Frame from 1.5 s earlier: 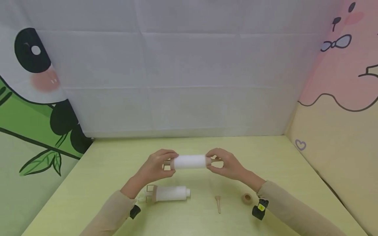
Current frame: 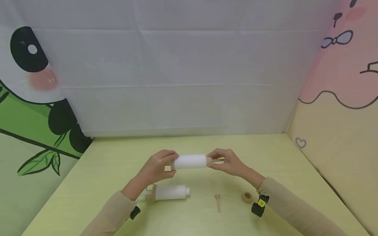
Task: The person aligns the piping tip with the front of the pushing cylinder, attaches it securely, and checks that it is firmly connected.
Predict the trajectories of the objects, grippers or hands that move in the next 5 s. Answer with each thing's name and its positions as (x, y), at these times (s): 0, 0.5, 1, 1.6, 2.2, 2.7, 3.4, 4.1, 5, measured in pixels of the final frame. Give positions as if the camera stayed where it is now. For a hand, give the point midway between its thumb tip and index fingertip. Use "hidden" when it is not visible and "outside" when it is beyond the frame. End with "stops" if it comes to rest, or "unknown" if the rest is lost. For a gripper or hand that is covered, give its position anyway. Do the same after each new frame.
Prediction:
white piping syringe with beige nozzle: (190, 161) (189, 161) (183, 158) (177, 158) (172, 162) (167, 164) stops
left hand: (171, 163) (170, 161) (166, 160) (162, 160) (156, 162) (153, 164) (151, 164) (154, 163) (178, 161)
right hand: (203, 162) (202, 161) (202, 159) (206, 158) (208, 159) (207, 161) (207, 161) (208, 162) (213, 163)

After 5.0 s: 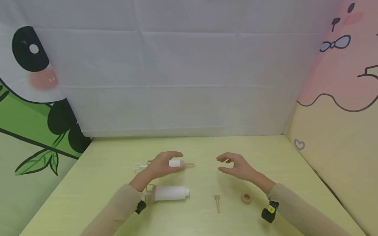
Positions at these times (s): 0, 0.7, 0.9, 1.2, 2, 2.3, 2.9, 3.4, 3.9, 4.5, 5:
long beige piping tip: (217, 203) (217, 203) (217, 203) (217, 203) (217, 203) (217, 203) (218, 202) (218, 202) (215, 189) (208, 175) (205, 174)
left hand: (177, 162) (200, 176) (202, 178) (206, 180) (210, 188) (211, 192) (212, 195) (212, 195) (209, 183) (200, 170) (197, 169)
right hand: (212, 164) (219, 166) (221, 167) (224, 170) (231, 178) (232, 181) (232, 183) (233, 183) (235, 189) (237, 196) (237, 197)

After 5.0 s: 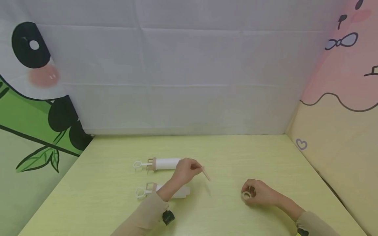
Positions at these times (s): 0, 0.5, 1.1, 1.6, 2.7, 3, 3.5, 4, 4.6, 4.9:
long beige piping tip: (206, 174) (204, 173) (200, 170) (199, 167) (198, 161) (198, 160) (199, 157) (202, 156) stops
beige coupler ring: (247, 196) (243, 192) (232, 178) (219, 172) (203, 163) (202, 161) (202, 158) (200, 156) stops
left hand: (197, 168) (195, 169) (192, 166) (191, 163) (189, 157) (190, 157) (190, 157) (190, 157) (192, 159) (192, 161)
right hand: (238, 196) (235, 191) (223, 178) (212, 173) (196, 163) (196, 161) (196, 157) (195, 156) stops

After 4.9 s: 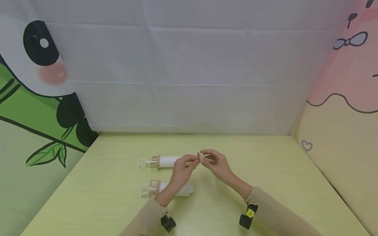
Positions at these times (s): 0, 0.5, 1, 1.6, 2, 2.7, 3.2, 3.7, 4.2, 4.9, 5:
white piping cylinder with plunger: (182, 190) (182, 190) (182, 190) (182, 190) (182, 190) (182, 190) (182, 190) (182, 190) (173, 192) stops
long beige piping tip: (207, 157) (207, 159) (209, 160) (209, 161) (211, 161) (212, 161) (213, 161) (213, 162) stops
beige coupler ring: (201, 157) (201, 159) (202, 160) (203, 161) (204, 161) (206, 161) (206, 162) (206, 163) stops
left hand: (194, 159) (194, 161) (194, 162) (193, 162) (190, 160) (174, 163) (165, 177) (163, 185) (162, 189) stops
right hand: (195, 156) (196, 158) (197, 160) (198, 161) (199, 161) (201, 161) (201, 162) (201, 162) stops

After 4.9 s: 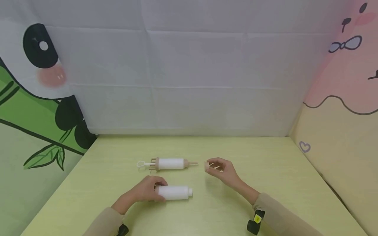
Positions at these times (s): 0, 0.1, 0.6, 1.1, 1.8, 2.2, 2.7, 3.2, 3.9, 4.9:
white piping cylinder with plunger: (172, 193) (172, 192) (173, 189) (175, 179) (182, 166) (183, 165) stops
left hand: (162, 193) (162, 194) (162, 190) (163, 179) (168, 166) (169, 164) stops

